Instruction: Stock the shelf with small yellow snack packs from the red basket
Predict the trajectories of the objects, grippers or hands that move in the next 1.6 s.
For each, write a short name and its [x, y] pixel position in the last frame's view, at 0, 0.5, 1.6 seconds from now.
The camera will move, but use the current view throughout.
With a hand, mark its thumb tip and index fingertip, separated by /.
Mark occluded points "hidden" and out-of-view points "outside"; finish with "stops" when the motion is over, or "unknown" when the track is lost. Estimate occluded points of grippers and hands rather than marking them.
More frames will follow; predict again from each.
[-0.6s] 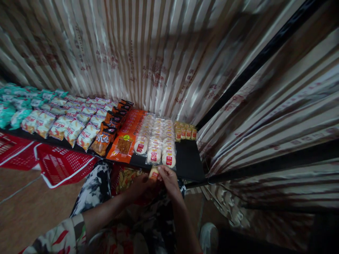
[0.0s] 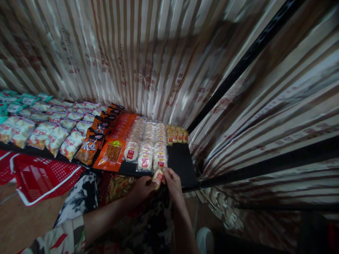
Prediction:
small yellow snack pack: [157, 179] [167, 174] [179, 167]
left hand: [156, 182]/[156, 186] [166, 172]/[163, 176] [179, 166]/[180, 165]
right hand: [163, 169]/[161, 172] [174, 171]/[172, 168] [177, 174]/[180, 169]

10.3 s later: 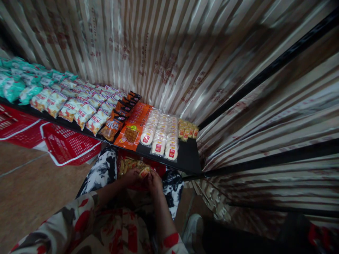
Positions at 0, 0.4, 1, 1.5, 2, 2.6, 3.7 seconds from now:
small yellow snack pack: [145, 172] [146, 172] [158, 168] [175, 165] [188, 163] [193, 159] [196, 142]
right hand: [149, 172]/[148, 171] [152, 171]/[152, 169] [158, 172]/[160, 170] [173, 168]/[176, 167] [185, 167]/[189, 167] [191, 163]/[193, 162] [195, 147]/[197, 144]

